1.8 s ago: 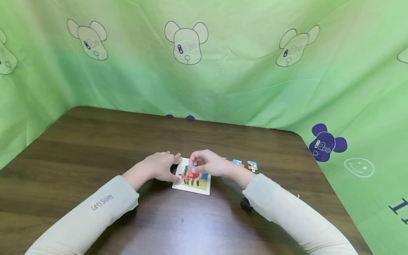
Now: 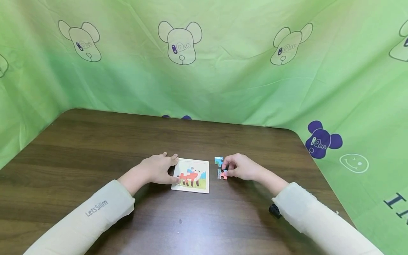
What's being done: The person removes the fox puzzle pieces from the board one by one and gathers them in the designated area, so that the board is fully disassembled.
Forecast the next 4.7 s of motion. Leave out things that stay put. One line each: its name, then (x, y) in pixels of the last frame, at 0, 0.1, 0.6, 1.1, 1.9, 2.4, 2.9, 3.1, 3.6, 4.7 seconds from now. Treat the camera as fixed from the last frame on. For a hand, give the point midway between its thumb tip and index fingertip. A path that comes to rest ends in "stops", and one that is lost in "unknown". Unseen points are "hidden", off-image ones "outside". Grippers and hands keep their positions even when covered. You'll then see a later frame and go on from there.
orange and blue fox body puzzle piece: (192, 174) (192, 174) (192, 174) (192, 174) (191, 174) (191, 174) (191, 173) (192, 173) (193, 173) (217, 166)
right hand: (236, 173) (236, 172) (214, 168) (201, 174) (202, 173) (203, 172) (203, 171) (204, 172) (206, 168) (230, 159)

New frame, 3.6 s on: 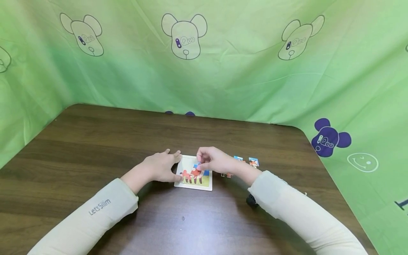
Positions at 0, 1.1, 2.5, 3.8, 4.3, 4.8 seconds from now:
orange and blue fox body puzzle piece: (197, 171) (221, 164) (242, 176) stops
right hand: (209, 166) (234, 157) (253, 169) (225, 166) (214, 172) (214, 173)

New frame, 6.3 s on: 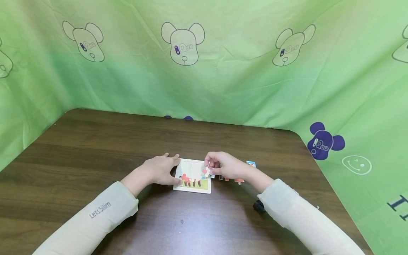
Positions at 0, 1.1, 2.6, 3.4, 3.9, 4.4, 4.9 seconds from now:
white and blue fox chest puzzle piece: (208, 173) (232, 171) (255, 178) stops
right hand: (219, 170) (242, 169) (266, 174) (247, 169) (221, 171) (203, 176) (196, 180)

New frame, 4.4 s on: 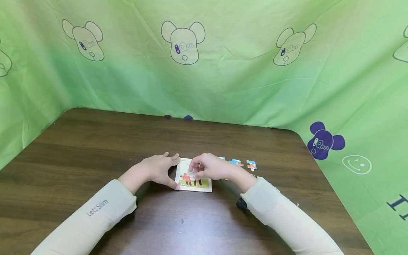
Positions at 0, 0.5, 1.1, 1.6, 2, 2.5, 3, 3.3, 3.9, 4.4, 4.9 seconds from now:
green and orange corner puzzle piece: (185, 179) (185, 179) (184, 180) (184, 178) (185, 178) (192, 175) (206, 173) (216, 174) (226, 183) (229, 189) (227, 192)
right hand: (203, 176) (197, 180) (195, 182) (195, 180) (195, 178) (203, 173) (217, 171) (226, 172) (236, 181) (239, 187) (238, 186)

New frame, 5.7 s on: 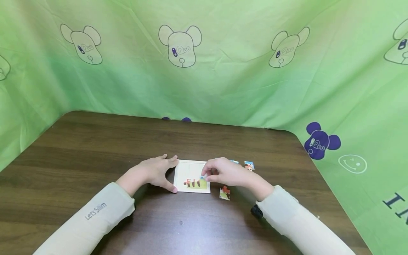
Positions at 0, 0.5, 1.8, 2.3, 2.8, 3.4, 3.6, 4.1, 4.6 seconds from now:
fox legs puzzle piece: (193, 183) (193, 183) (193, 184) (192, 184) (195, 184) (203, 185) (205, 184) (220, 184) (235, 188)
right hand: (216, 179) (207, 183) (209, 183) (207, 182) (210, 180) (218, 181) (222, 181) (236, 182) (250, 185)

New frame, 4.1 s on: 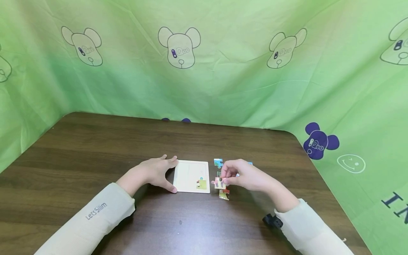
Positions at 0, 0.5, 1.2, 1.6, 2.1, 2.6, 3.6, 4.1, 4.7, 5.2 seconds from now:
fox legs puzzle piece: (219, 183) (234, 187) (242, 195) stops
right hand: (235, 181) (249, 184) (256, 192) (255, 192) (255, 189) (235, 184) (211, 187) (212, 186) (212, 183) (218, 178)

